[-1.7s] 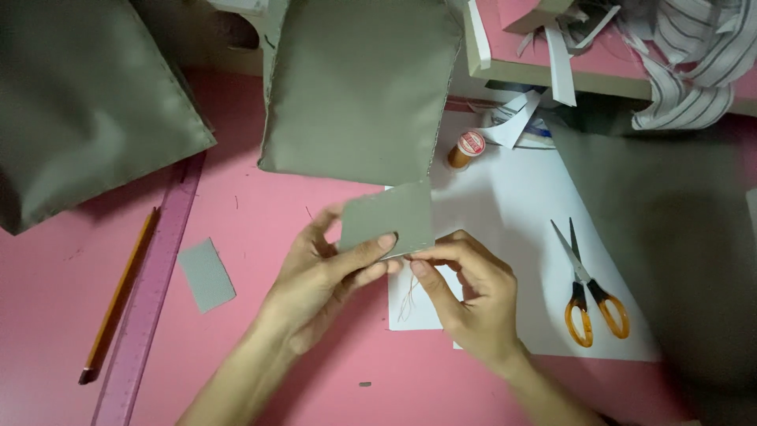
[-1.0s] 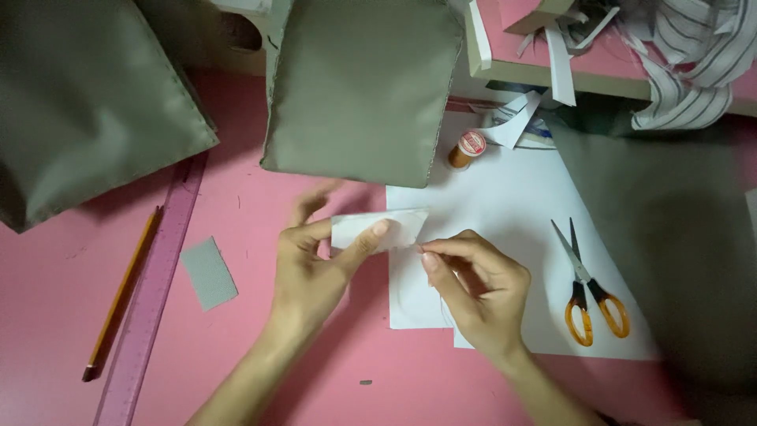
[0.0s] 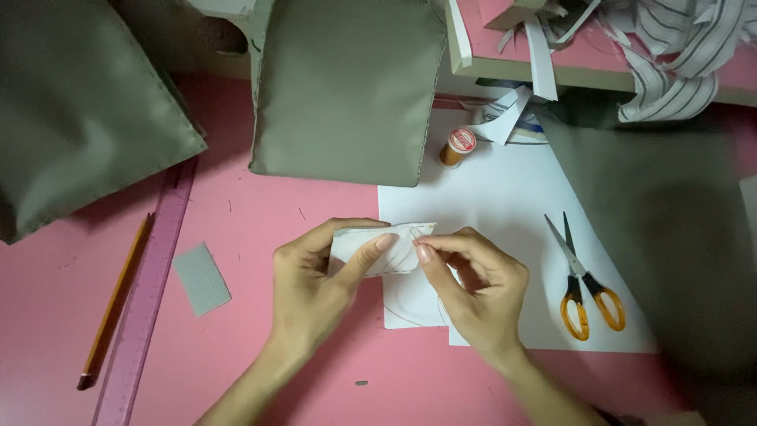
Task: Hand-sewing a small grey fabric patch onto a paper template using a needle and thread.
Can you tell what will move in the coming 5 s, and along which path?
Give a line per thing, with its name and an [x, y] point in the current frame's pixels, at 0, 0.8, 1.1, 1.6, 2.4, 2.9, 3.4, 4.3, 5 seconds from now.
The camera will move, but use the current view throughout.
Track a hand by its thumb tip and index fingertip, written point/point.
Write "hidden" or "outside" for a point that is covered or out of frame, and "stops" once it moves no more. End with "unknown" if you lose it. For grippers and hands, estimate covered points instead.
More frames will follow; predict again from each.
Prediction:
grey fabric patch with white paper template: [380, 250] [384, 238] [388, 245] [384, 246] [412, 276] [401, 284] [402, 303] [382, 243] [384, 244]
sewing needle with thread: [412, 238] [411, 249] [421, 254] [405, 254] [483, 203] [612, 179] [617, 177] [469, 250] [438, 272]
left hand: [387, 240]/[386, 229] [364, 283]/[398, 255] [384, 287]/[403, 264] [356, 265]/[396, 253] [409, 267]/[418, 269] [406, 275]/[408, 258] [404, 288]/[405, 283] [386, 287]/[403, 274] [394, 284]/[399, 285]
right hand: [422, 249]/[419, 245] [422, 256]/[420, 256] [427, 258]/[427, 255] [410, 263]/[416, 279] [481, 221]/[495, 209] [610, 174]/[606, 183] [605, 177]/[622, 176] [488, 232]/[486, 242] [452, 250]/[455, 268]

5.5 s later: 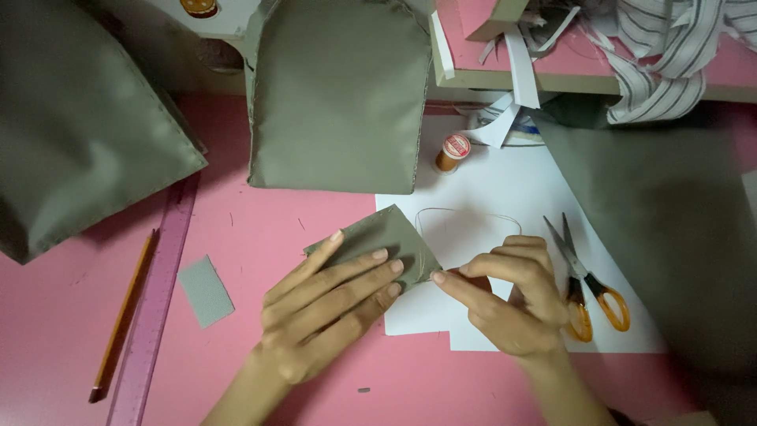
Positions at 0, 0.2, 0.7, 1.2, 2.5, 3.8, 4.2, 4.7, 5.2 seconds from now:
grey fabric patch with white paper template: [376, 258] [376, 258] [376, 260] [400, 280] [391, 317] [388, 282] [390, 283] [340, 236] [362, 255]
sewing needle with thread: [427, 279] [427, 278] [425, 277] [426, 277] [413, 276] [405, 246] [413, 265] [427, 275] [440, 286]
left hand: [385, 296]/[392, 293] [390, 291]/[389, 295] [388, 295]/[396, 288] [378, 278]/[398, 281] [400, 292]/[399, 281] [397, 264]/[386, 258] [397, 267]/[388, 263] [342, 219]/[341, 218] [376, 234]/[370, 223]
right hand: [440, 260]/[449, 277] [440, 255]/[441, 277] [442, 256]/[437, 273] [455, 250]/[433, 271] [412, 270]/[414, 274] [425, 252]/[417, 243] [416, 256]/[414, 267] [747, 241]/[748, 228] [464, 257]/[464, 257]

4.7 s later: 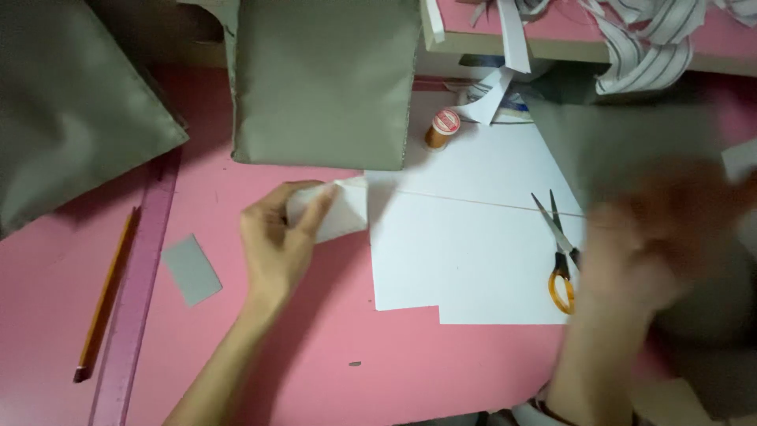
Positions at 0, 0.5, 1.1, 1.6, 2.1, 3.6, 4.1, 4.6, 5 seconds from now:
grey fabric patch with white paper template: [330, 209] [353, 227] [372, 242] [376, 243] [384, 265] [392, 286] [387, 241] [388, 247] [386, 256]
sewing needle with thread: [418, 246] [432, 257] [392, 225] [395, 228] [411, 250] [523, 181] [421, 247] [417, 266] [422, 274]
left hand: [332, 192]/[331, 191] [367, 206]/[361, 195] [378, 229]/[362, 211] [379, 252]/[389, 241] [396, 266]/[400, 262] [394, 276]/[396, 253] [363, 262]/[396, 261] [402, 283]/[397, 282] [384, 301]/[382, 312]
right hand: [729, 207]/[731, 193] [455, 227]/[455, 227] [400, 237]/[397, 229] [402, 238]/[405, 225] [415, 241]/[417, 245] [557, 141]/[556, 144] [445, 226]/[432, 238] [424, 239]/[430, 258] [435, 244]/[431, 263]

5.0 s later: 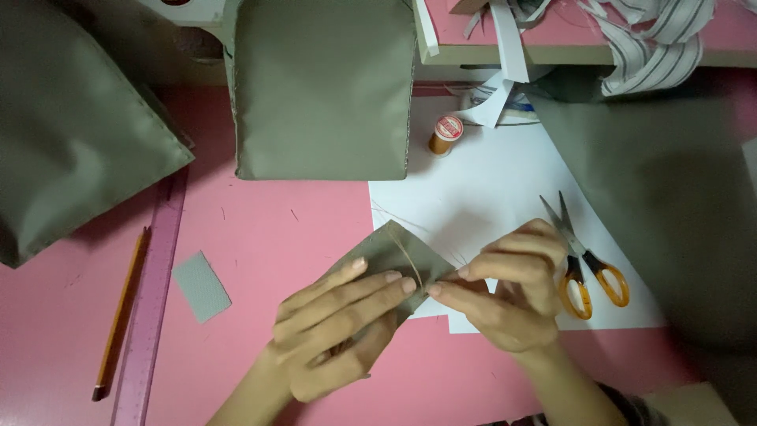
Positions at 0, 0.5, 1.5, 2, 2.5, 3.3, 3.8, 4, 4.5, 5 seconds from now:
grey fabric patch with white paper template: [386, 278] [384, 270] [387, 268] [398, 295] [393, 296] [389, 289] [376, 268] [385, 276] [376, 270] [313, 222]
sewing needle with thread: [423, 293] [429, 296] [419, 283] [412, 259] [406, 259] [402, 246] [378, 224] [391, 246] [445, 242] [426, 248]
left hand: [384, 325]/[384, 335] [388, 300]/[360, 345] [383, 297]/[391, 290] [399, 269]/[395, 253] [396, 263]/[392, 250] [386, 245]/[383, 255] [380, 236]/[373, 244] [389, 248]/[382, 257] [372, 243]/[376, 241] [303, 200]/[301, 200]
right hand: [435, 263]/[432, 283] [450, 269]/[437, 287] [429, 253]/[438, 276] [419, 247]/[417, 253] [407, 256]/[409, 254] [408, 260]/[407, 261] [422, 230]/[415, 211] [394, 248]/[395, 247] [457, 240]/[467, 251] [668, 249]/outside

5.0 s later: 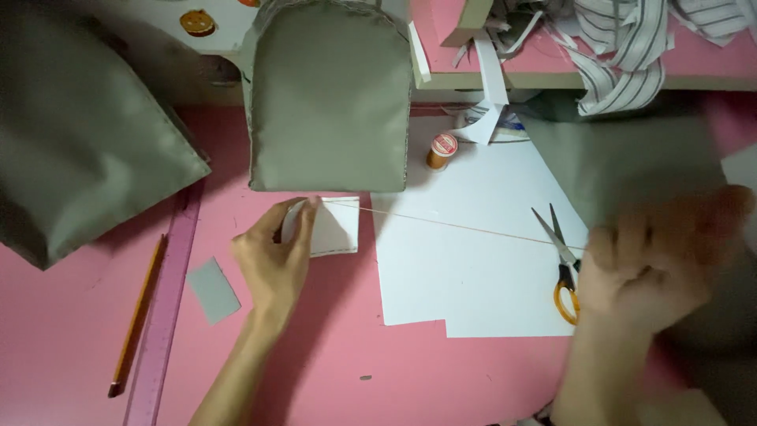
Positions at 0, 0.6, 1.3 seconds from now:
grey fabric patch with white paper template: [323, 226] [375, 247] [381, 253]
sewing needle with thread: [425, 246] [405, 253] [395, 240]
left hand: [314, 205]/[312, 206] [376, 240]/[371, 229] [383, 246]/[374, 233]
right hand: [641, 245]/[710, 227] [423, 253]/[424, 249] [402, 254]/[402, 254]

